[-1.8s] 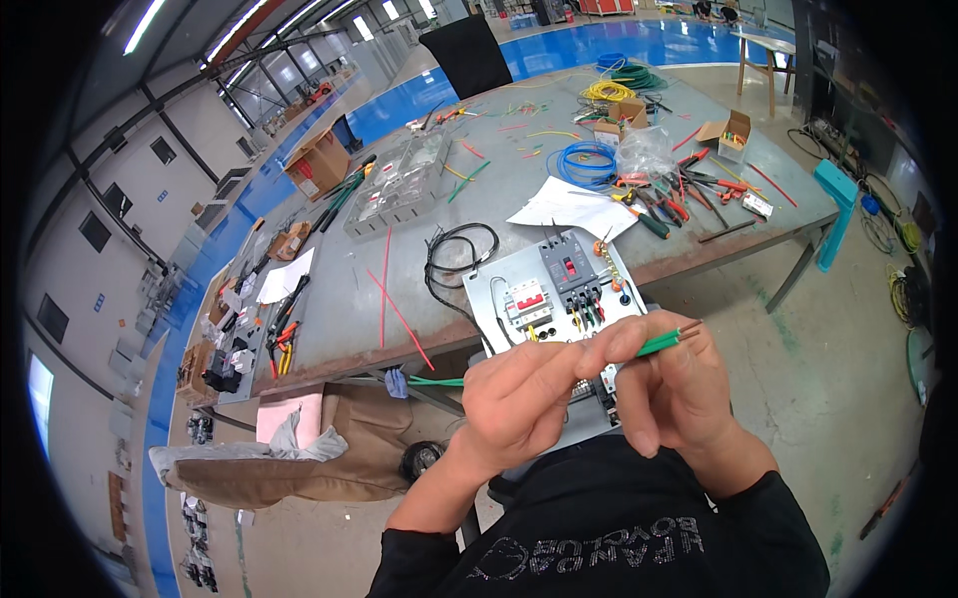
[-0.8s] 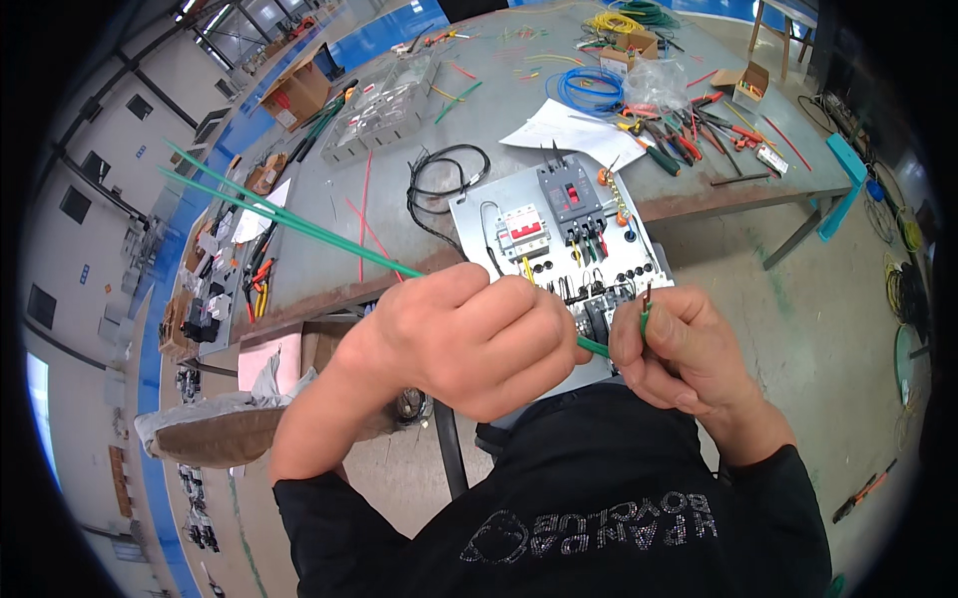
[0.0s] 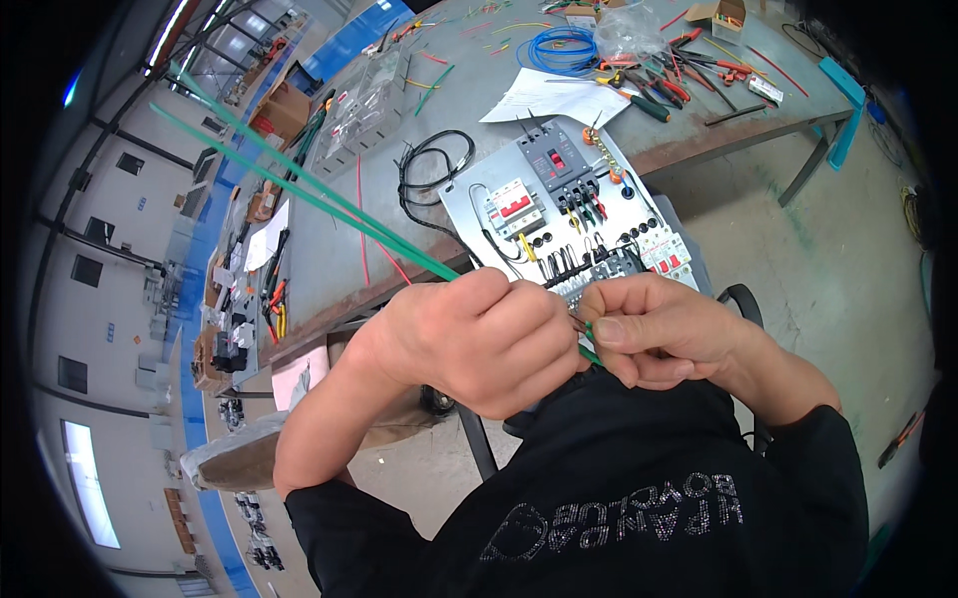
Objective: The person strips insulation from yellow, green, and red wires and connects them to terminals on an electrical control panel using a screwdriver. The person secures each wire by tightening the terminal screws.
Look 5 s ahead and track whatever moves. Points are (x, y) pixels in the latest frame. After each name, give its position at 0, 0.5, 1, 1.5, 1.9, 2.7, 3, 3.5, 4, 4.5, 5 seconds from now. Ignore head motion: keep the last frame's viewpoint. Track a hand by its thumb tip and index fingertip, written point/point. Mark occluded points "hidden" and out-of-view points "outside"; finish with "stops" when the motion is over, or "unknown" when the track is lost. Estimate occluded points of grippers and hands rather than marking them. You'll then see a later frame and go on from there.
pair of green wires: (588, 353) (580, 313) (573, 314) (583, 327) (582, 311) (598, 317) (625, 329) (638, 309) (680, 355) (648, 278) (612, 275)
left hand: (544, 325)/(524, 331) (560, 326)/(545, 304) (553, 323)/(538, 298) (554, 328)/(556, 303) (554, 338)/(560, 313) (563, 350)/(563, 323) (573, 359)/(572, 331) (567, 344)/(586, 308) (577, 371)/(591, 333) (581, 282)/(580, 256) (587, 271)/(591, 252)
right hand: (597, 315)/(606, 346) (605, 286)/(574, 294) (599, 281)/(595, 310) (616, 283)/(608, 330) (623, 300)/(608, 352) (650, 312)/(627, 361) (691, 345)/(651, 393) (695, 332)/(649, 375) (704, 449)/(648, 441) (663, 297)/(613, 328) (658, 264)/(618, 323)

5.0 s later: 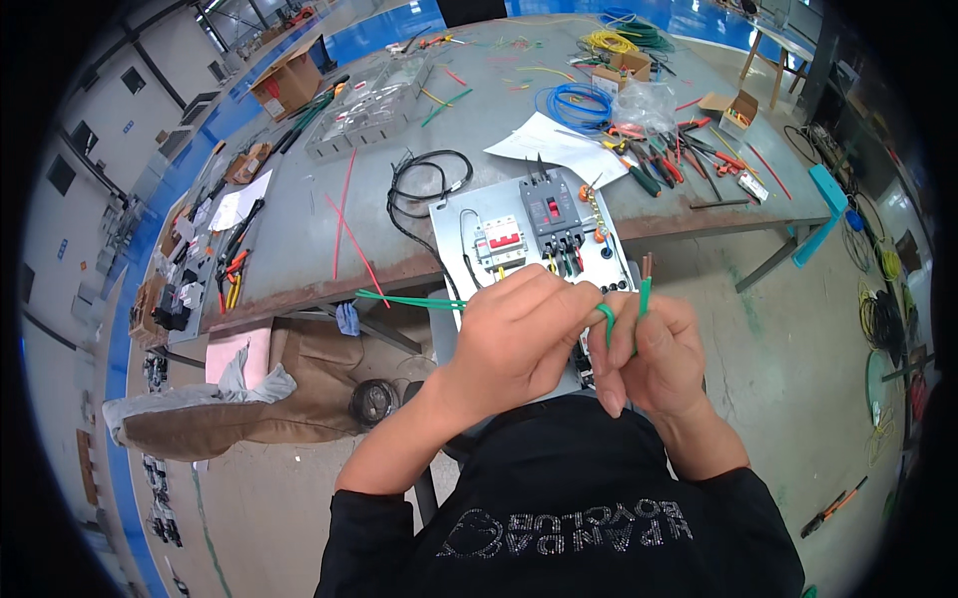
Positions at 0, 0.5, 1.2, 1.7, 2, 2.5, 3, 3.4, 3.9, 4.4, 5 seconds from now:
pair of green wires: (608, 320) (633, 195) (535, 197) (529, 202) (540, 193) (554, 193) (524, 287) (522, 291) (524, 301) (521, 296) (521, 294)
left hand: (583, 312)/(592, 297) (509, 269)/(514, 256) (523, 270)/(528, 264) (520, 273)/(526, 267) (521, 272)/(532, 264) (514, 275)/(535, 263) (506, 269)/(514, 273) (520, 264)/(524, 276) (521, 269)/(522, 283) (518, 274)/(525, 280) (520, 272)/(518, 286)
right hand: (654, 317)/(605, 361) (752, 151)/(702, 239) (530, 146)/(539, 209) (515, 160)/(528, 215) (538, 144)/(542, 199) (561, 142)/(563, 194) (517, 284)/(524, 303) (517, 288)/(522, 301) (516, 290)/(524, 303) (519, 293)/(526, 304) (519, 286)/(535, 298)

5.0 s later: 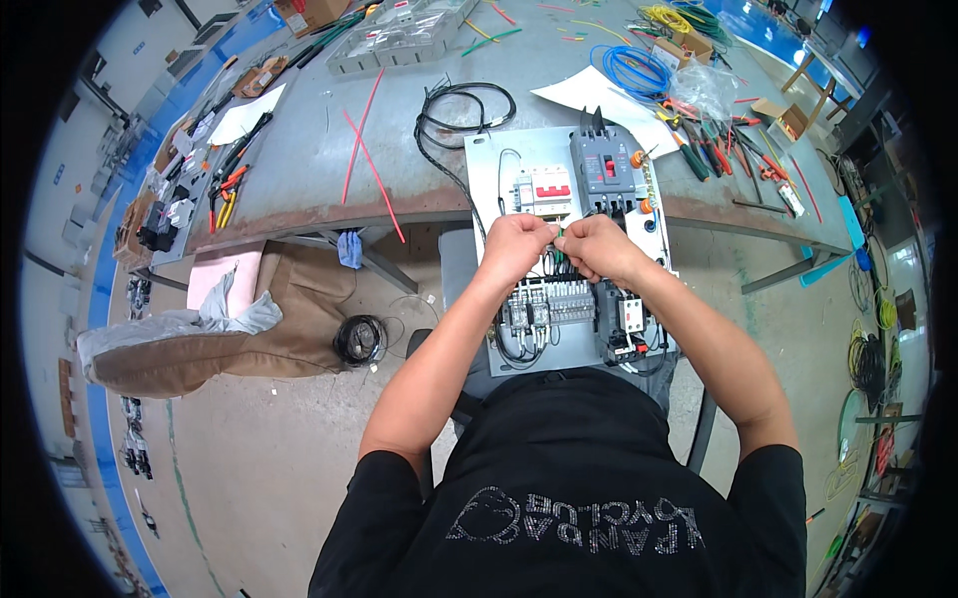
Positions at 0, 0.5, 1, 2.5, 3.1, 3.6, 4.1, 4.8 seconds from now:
green and orange screwdriver: (689, 154) (689, 154) (689, 154) (689, 154) (689, 154) (689, 154) (689, 154) (701, 139)
left hand: (557, 225)/(553, 239) (553, 226)/(547, 241) (555, 226)/(544, 241) (557, 256)/(530, 251) (548, 257)/(531, 250) (555, 251)/(531, 242) (547, 256)/(545, 234) (566, 256)/(561, 232)
right hand: (555, 239)/(571, 256) (553, 238)/(560, 253) (553, 243)/(564, 251) (552, 232)/(566, 244) (552, 234)/(564, 244) (551, 234)/(564, 244) (578, 242)/(571, 248) (717, 148)/(724, 142)

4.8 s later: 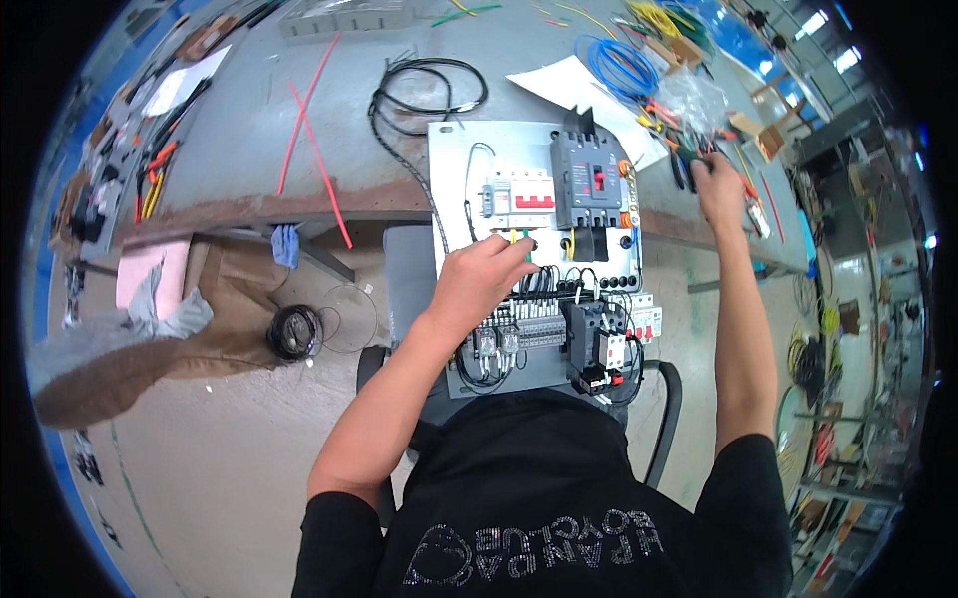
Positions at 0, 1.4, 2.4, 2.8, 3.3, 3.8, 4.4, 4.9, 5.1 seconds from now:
green and orange screwdriver: (686, 152) (573, 206) (566, 200) (569, 198) (561, 191) (569, 198) (566, 199) (558, 199) (566, 192)
right hand: (702, 166)/(709, 161) (588, 213)/(596, 188) (576, 206)/(587, 166) (565, 213)/(581, 170) (550, 202)/(587, 172) (560, 215)/(595, 178) (547, 209)/(584, 174) (564, 197)/(584, 165) (561, 206)/(578, 167)

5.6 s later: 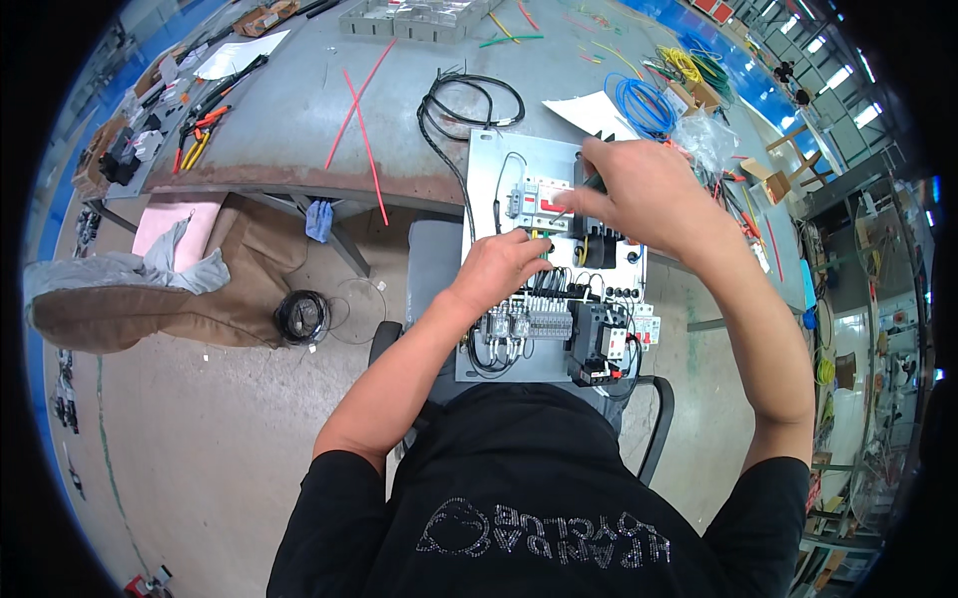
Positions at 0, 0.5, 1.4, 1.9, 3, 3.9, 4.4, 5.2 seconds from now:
green and orange screwdriver: (590, 185) (590, 192) (588, 199) (579, 204) hidden (574, 216) (570, 223) (590, 208)
right hand: (586, 203)/(597, 170) (594, 204)/(603, 175) (583, 208)/(602, 184) (575, 213)/(590, 187) (570, 211)/(583, 191) (600, 226)/(598, 220) (613, 238)/(594, 232) (590, 225)/(589, 213)

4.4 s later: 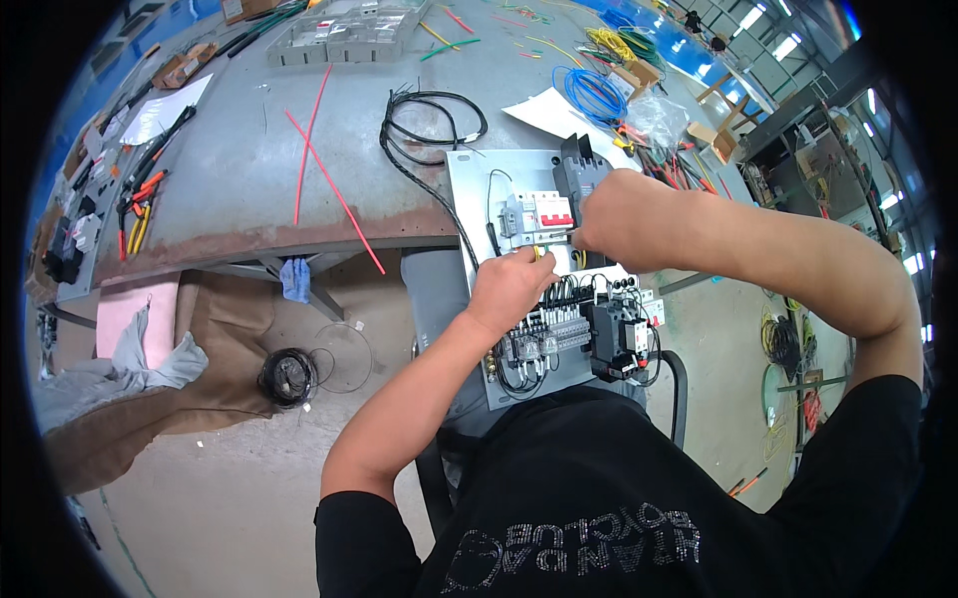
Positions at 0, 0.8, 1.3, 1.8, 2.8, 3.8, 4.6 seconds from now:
green and orange screwdriver: (572, 235) (590, 217) (681, 184) (646, 257) (641, 264) (653, 257) (638, 254)
left hand: (555, 277)/(549, 264) (560, 273)/(550, 265) (523, 273)/(516, 267) (517, 277)/(500, 298) (515, 286)/(514, 298) (525, 243)/(523, 189) (535, 249)/(534, 189)
right hand: (618, 243)/(596, 239) (596, 235)/(586, 221) (686, 201)/(675, 199) (641, 266)/(638, 263) (638, 273)/(632, 270) (646, 259)/(640, 262) (634, 257)/(628, 261)

